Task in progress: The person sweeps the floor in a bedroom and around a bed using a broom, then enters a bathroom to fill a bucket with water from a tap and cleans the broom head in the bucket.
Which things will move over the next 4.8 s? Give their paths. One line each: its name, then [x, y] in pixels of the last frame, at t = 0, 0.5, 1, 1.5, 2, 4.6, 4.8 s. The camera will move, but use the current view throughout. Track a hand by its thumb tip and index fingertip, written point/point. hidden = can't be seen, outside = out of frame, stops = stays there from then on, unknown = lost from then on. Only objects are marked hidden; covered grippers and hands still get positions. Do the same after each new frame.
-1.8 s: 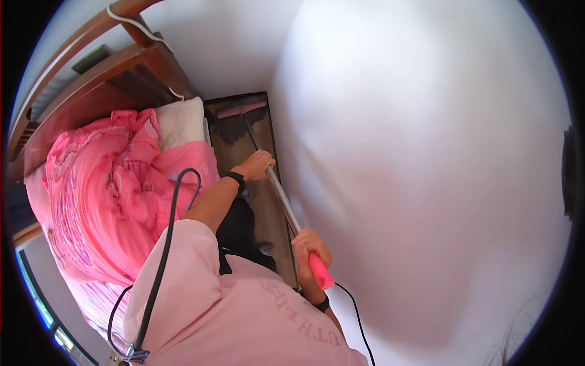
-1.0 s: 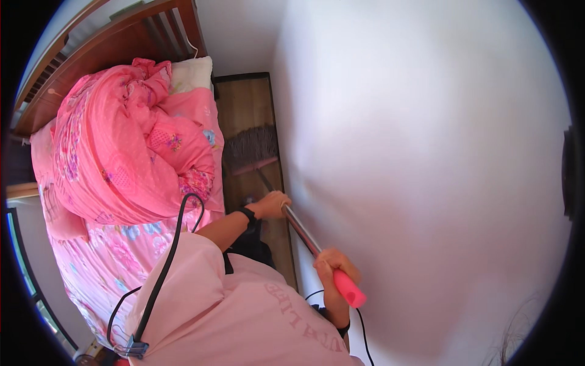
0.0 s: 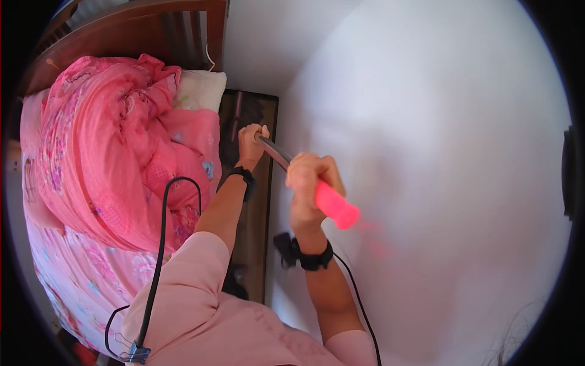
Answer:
mop with steel pole, pink grip and grey strings: [271, 147] [261, 95] [250, 174] [277, 280] [306, 293] [323, 20] [319, 18]
left hand: [265, 131]/[262, 133] [269, 101]/[262, 103] [264, 164]/[259, 167] [286, 246]/[281, 247] [327, 233]/[316, 238] outside outside
right hand: [309, 163]/[310, 179] [305, 26]/[324, 47] [251, 139]/[283, 158] [320, 346]/[339, 356] unknown

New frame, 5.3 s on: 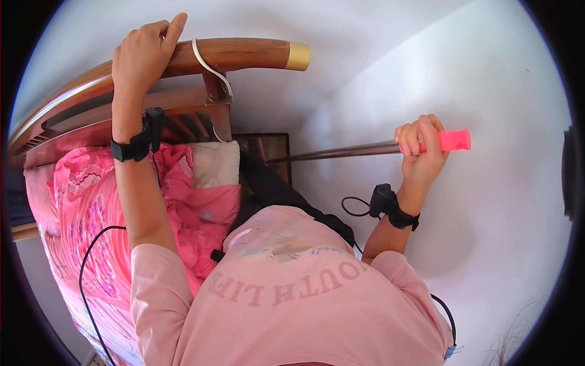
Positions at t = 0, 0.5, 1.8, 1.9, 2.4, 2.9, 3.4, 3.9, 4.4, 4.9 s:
mop with steel pole, pink grip and grey strings: [329, 154] [333, 167] [356, 165] [355, 164] [354, 160] [337, 166] [324, 175] [301, 140] [299, 151] [291, 178]
left hand: [184, 18]/[165, 38] [182, 20]/[165, 40] [173, 27]/[161, 40] [173, 25]/[160, 38] [172, 26]/[160, 39] [240, 122]/[237, 115] [325, 173]/[314, 180] [305, 137]/[299, 143] [297, 154]/[291, 158] [295, 171]/[288, 174]
right hand: [423, 116]/[427, 141] [441, 155]/[441, 181] [456, 144]/[456, 169] [456, 147]/[455, 171] [454, 135]/[455, 162] [473, 148]/[475, 178] [497, 277]/[498, 251] [400, 182]/[402, 178] [441, 194]/[419, 212] [401, 240]/[389, 257]

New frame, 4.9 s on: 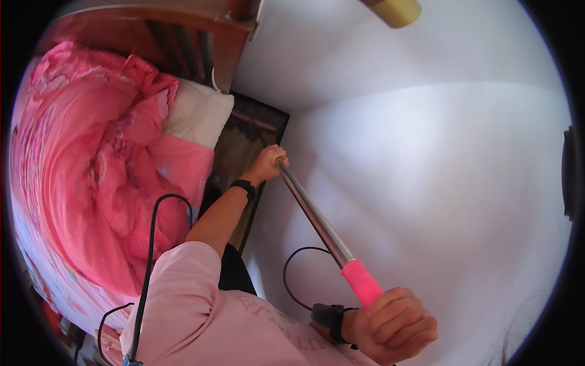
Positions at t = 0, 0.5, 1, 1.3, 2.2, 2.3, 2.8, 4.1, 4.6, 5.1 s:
mop with steel pole, pink grip and grey strings: [287, 174] [267, 245] [258, 295] [271, 304] [247, 289] [247, 298] [242, 334] outside [237, 354] [242, 358]
left hand: [288, 160]/[278, 161] [271, 206]/[264, 208] [262, 254]/[257, 256] [278, 249]/[274, 252] [258, 233]/[250, 233] [255, 243]/[248, 242] [245, 283]/[241, 283] [239, 346]/[237, 348] [242, 312]/[239, 311] [233, 319]/[234, 319]
right hand: [424, 343]/[389, 346] outside outside unknown

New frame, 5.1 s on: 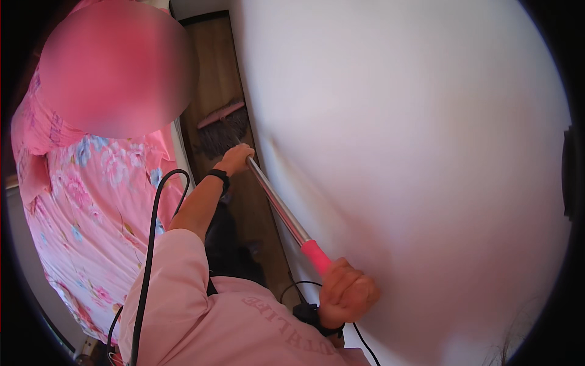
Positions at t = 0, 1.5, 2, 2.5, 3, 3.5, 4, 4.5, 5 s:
mop with steel pole, pink grip and grey strings: [257, 171] [302, 328] [266, 233] [270, 251] [292, 310] [304, 336] [301, 342] [307, 341] [309, 348]
left hand: [248, 164]/[248, 159] [302, 272]/[293, 276] [264, 189]/[258, 188] [260, 225]/[260, 220] [276, 277]/[276, 272] [286, 305]/[286, 300] [284, 304]/[283, 298] [284, 308]/[281, 304] [289, 315]/[290, 313]

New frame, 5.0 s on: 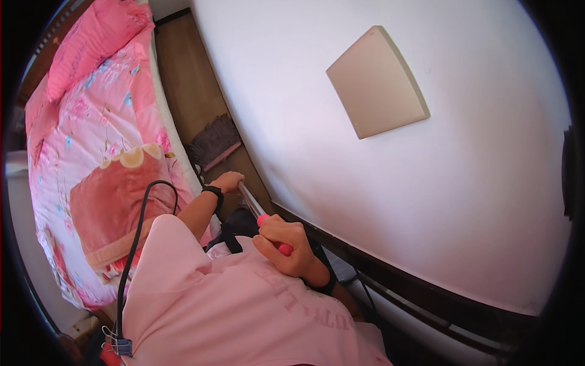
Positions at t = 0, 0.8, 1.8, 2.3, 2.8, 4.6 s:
mop with steel pole, pink grip and grey strings: [246, 193] [284, 254] [323, 300] [342, 320] [345, 357] [378, 321]
left hand: [239, 189]/[240, 185] [271, 234]/[271, 229] [310, 270]/[306, 267] [332, 292]/[328, 291] [331, 322]/[328, 324] [357, 294]/[357, 296]
right hand: [258, 237]/[273, 246] [321, 312]/[326, 314] [371, 342]/[378, 340] [398, 348]/[402, 344] outside [420, 344]/[404, 348]

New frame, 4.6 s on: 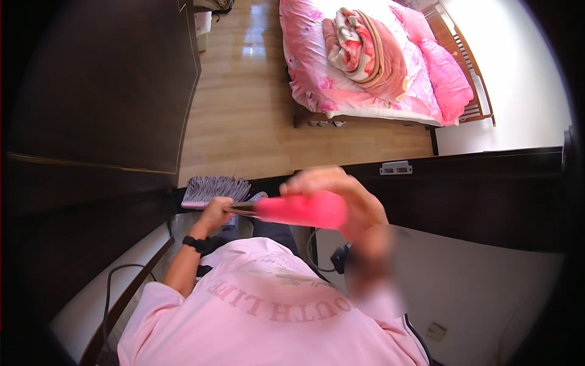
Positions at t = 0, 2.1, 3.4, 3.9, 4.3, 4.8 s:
mop with steel pole, pink grip and grey strings: [238, 209] [187, 179] [155, 229] [210, 201] [205, 254] [205, 349]
small black clip: hidden [257, 119] [236, 132] [210, 145] [176, 330] hidden
left hand: [234, 210]/[228, 210] [133, 166]/[143, 177] [158, 213]/[166, 224] [210, 202]/[208, 208] [207, 255]/[205, 255] [198, 298]/[201, 301]
right hand: [347, 231]/[324, 189] [259, 133]/[259, 131] [238, 120]/[236, 121] [182, 136]/[182, 145] outside/[176, 348] outside

